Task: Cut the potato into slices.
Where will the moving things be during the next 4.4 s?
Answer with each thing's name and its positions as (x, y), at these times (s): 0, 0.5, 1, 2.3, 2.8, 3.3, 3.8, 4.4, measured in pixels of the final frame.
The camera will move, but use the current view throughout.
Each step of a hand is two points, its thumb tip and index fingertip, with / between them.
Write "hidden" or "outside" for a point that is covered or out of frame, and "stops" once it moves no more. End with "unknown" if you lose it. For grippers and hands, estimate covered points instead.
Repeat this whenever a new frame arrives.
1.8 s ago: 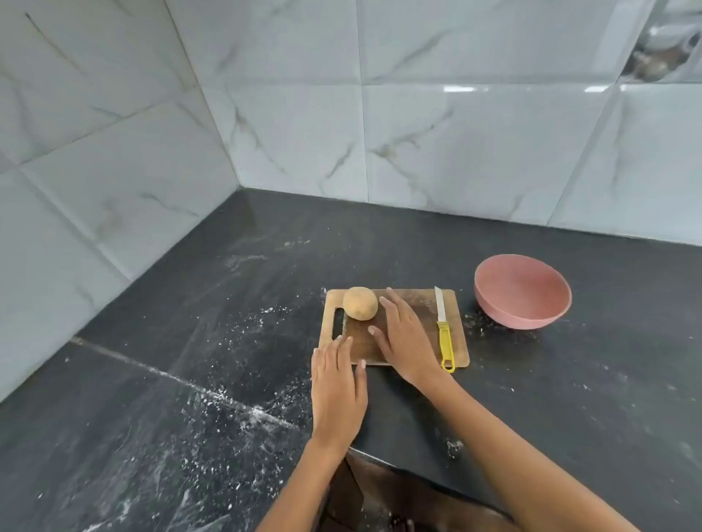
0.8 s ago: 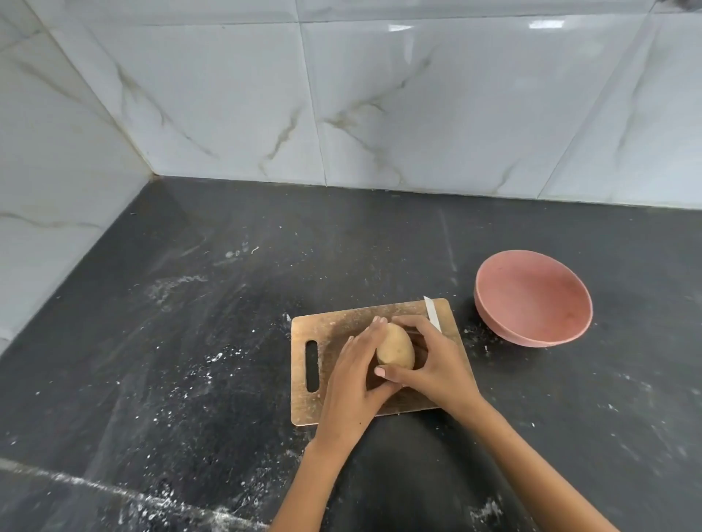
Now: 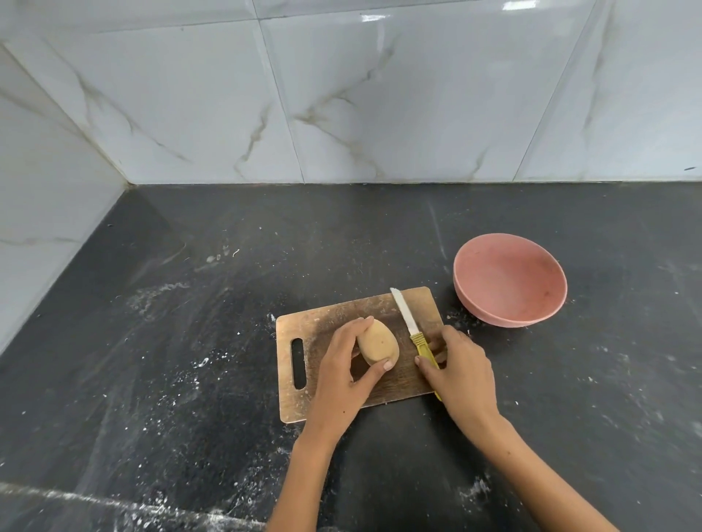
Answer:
left hand: (389, 360)/(374, 318) (392, 358)/(368, 316) (389, 356)/(364, 314) (392, 344)/(362, 311) stops
right hand: (417, 353)/(427, 339) (417, 351)/(415, 344) (415, 344)/(423, 367) (400, 344)/(406, 360) (404, 344)/(412, 360) (405, 348)/(412, 362) (403, 355)/(413, 370) (400, 353)/(409, 361)

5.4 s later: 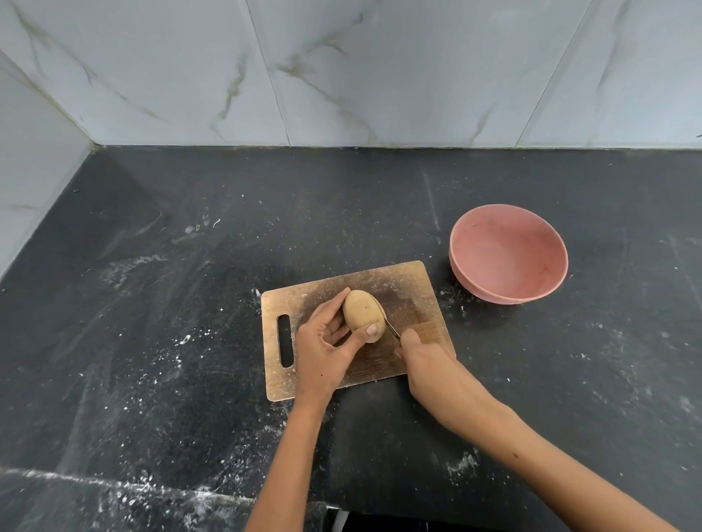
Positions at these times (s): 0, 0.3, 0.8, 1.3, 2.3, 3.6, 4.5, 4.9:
potato: (363, 315) (363, 315) (362, 314) (363, 314) (369, 319) (372, 330) stops
yellow-handled knife: (401, 341) (390, 328) (399, 341) (388, 327) (407, 356) (427, 345) (407, 337) (402, 335)
left hand: (377, 328)/(350, 290) (373, 329)/(347, 290) (371, 328)/(347, 290) (374, 329)/(349, 290) (381, 340)/(359, 292) (391, 351)/(359, 307) (387, 346)/(356, 307) (385, 342)/(355, 304)
right hand: (403, 353)/(403, 355) (404, 348)/(394, 343) (412, 357)/(401, 354) (394, 342)/(390, 339) (401, 368)/(410, 380) (419, 348)/(424, 360) (402, 341)/(409, 362) (396, 339)/(399, 355)

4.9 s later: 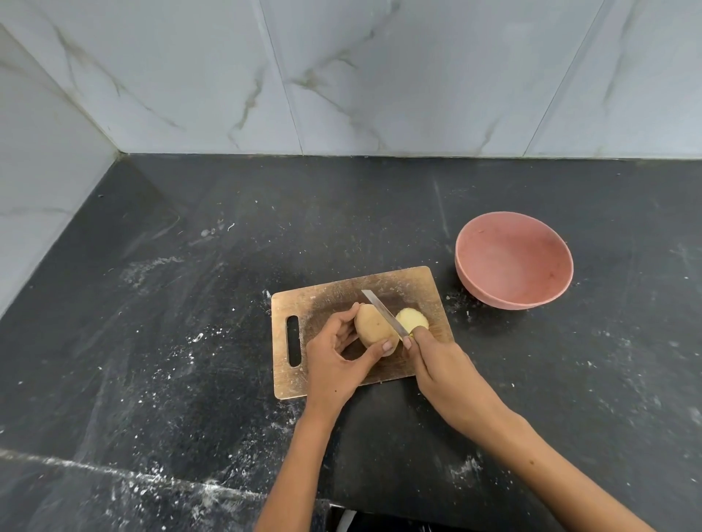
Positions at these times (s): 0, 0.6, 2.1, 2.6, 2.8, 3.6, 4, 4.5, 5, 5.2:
potato: (376, 329) (376, 328) (375, 325) (376, 325) (374, 325) (374, 325) (375, 326) (376, 333) (372, 339) (366, 343)
yellow-handled knife: (407, 337) (407, 339) (399, 334) (406, 353) (396, 343) (396, 346) (399, 346) (413, 362) (422, 380) (437, 396)
left hand: (390, 343)/(361, 306) (392, 344)/(361, 305) (391, 339)/(364, 299) (388, 339)/(362, 301) (386, 339)/(360, 302) (384, 339)/(358, 302) (386, 344)/(360, 303) (390, 355)/(367, 309) (384, 362)/(367, 313) (377, 368)/(356, 318)
right hand: (401, 340)/(404, 356) (403, 347)/(406, 355) (402, 349)/(399, 339) (401, 372)/(403, 366) (397, 361)/(393, 347) (387, 355)/(391, 362) (390, 360)/(397, 370) (409, 374)/(417, 389) (416, 392)/(427, 403) (430, 403)/(442, 422)

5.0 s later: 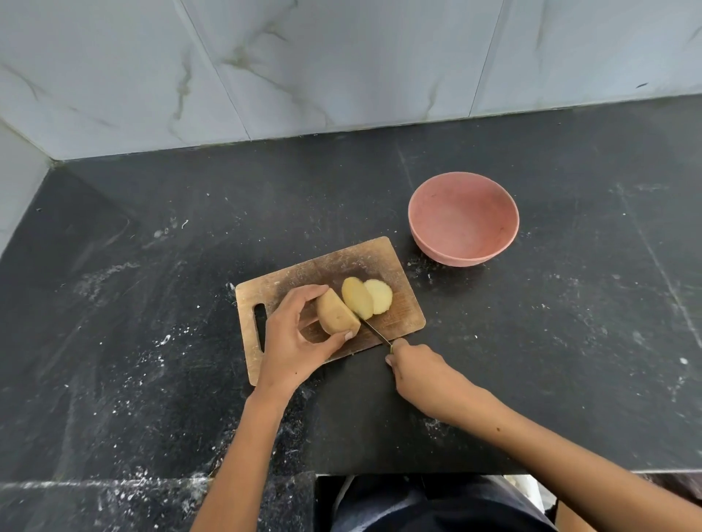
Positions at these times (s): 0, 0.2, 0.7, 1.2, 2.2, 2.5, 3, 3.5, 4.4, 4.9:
yellow-handled knife: (391, 346) (405, 358) (399, 315) (375, 310) (359, 306) (358, 312) stops
left hand: (351, 334)/(329, 289) (345, 340)/(319, 296) (356, 333)/(316, 289) (355, 320)/(318, 285) (338, 307)/(319, 283) (339, 306)/(319, 285) (337, 304)/(315, 288) (340, 304)/(317, 286) (344, 298)/(316, 282) (342, 295)/(315, 281)
right hand: (387, 358)/(397, 366) (400, 366)/(413, 381) (389, 317)/(401, 337) (370, 313)/(380, 337) (354, 310)/(361, 332) (352, 315)/(359, 336) (351, 318)/(357, 330) (360, 325)/(366, 337) (354, 321)/(361, 327) (364, 328)/(360, 327)

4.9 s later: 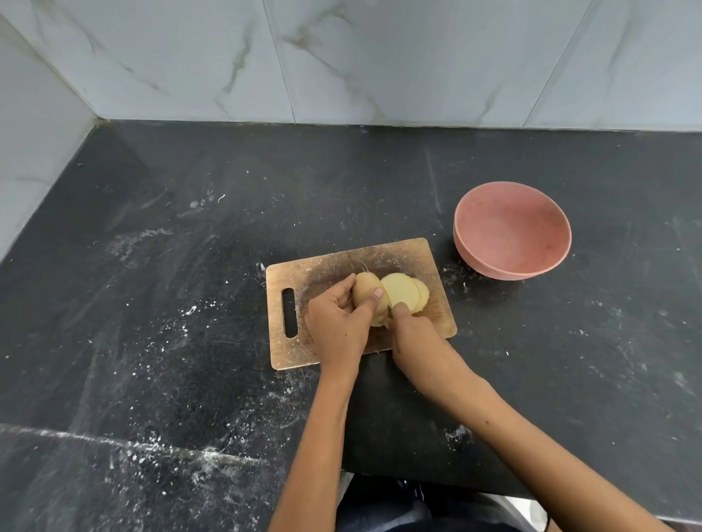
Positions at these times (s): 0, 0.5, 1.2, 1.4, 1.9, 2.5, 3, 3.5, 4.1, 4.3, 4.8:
yellow-handled knife: (391, 313) (395, 325) (388, 318) (406, 334) (414, 337) (406, 336) (391, 318) (390, 319) (416, 346) (431, 341) (400, 324)
left hand: (378, 291)/(350, 273) (375, 296)/(349, 275) (375, 294)/(347, 274) (385, 288)/(355, 267) (398, 290)/(366, 265) (386, 292)/(359, 271) (378, 295)/(354, 274) (378, 297)/(355, 275) (374, 302)/(351, 278) (374, 305)/(351, 279) (376, 313)/(351, 284)
right hand: (394, 327)/(391, 326) (401, 344)/(398, 341) (397, 332)/(390, 326) (396, 344)/(406, 352) (411, 345)/(417, 355) (400, 345)/(408, 354) (389, 331)/(393, 332) (387, 330)/(392, 335) (410, 353)/(422, 374) (427, 348)/(440, 370) (401, 336)/(405, 343)

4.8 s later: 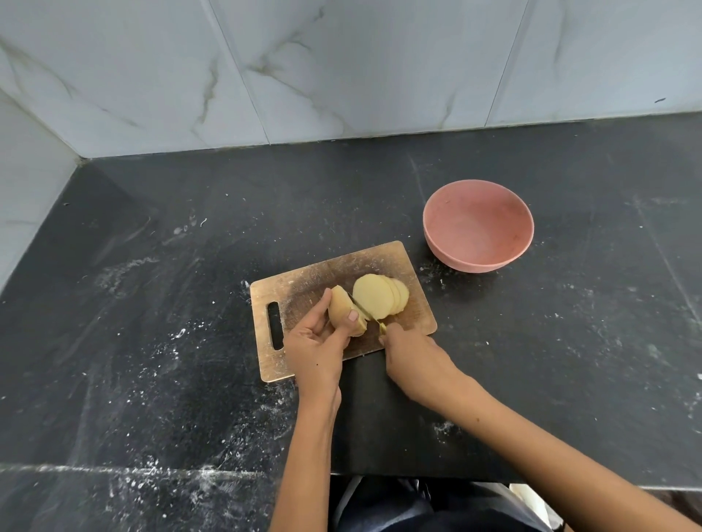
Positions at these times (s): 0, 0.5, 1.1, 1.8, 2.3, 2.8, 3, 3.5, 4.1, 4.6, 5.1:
potato: (347, 312) (344, 311) (341, 311) (332, 315) (342, 301) (346, 298) (344, 299) (345, 299) (343, 304) (352, 305) (360, 300)
yellow-handled knife: (382, 326) (414, 354) (368, 296) (377, 295) (371, 299) (372, 301) (368, 303) (368, 304) (366, 312) (374, 315) (386, 308)
left hand: (355, 317)/(330, 292) (349, 313)/(328, 285) (360, 322)/(330, 287) (353, 331)/(319, 292) (361, 315)/(330, 278) (363, 311)/(333, 274) (361, 312)/(329, 277) (362, 314)/(325, 276) (349, 301)/(328, 283) (347, 302)/(337, 286) (359, 295)/(343, 285)
right hand: (383, 336)/(388, 343) (412, 359)/(423, 378) (354, 320)/(361, 315) (374, 298)/(369, 312) (368, 300)/(375, 317) (366, 306)/(371, 317) (363, 309)/(371, 320) (364, 309)/(371, 321) (359, 316)/(368, 331) (367, 322)/(370, 335) (381, 311)/(386, 330)

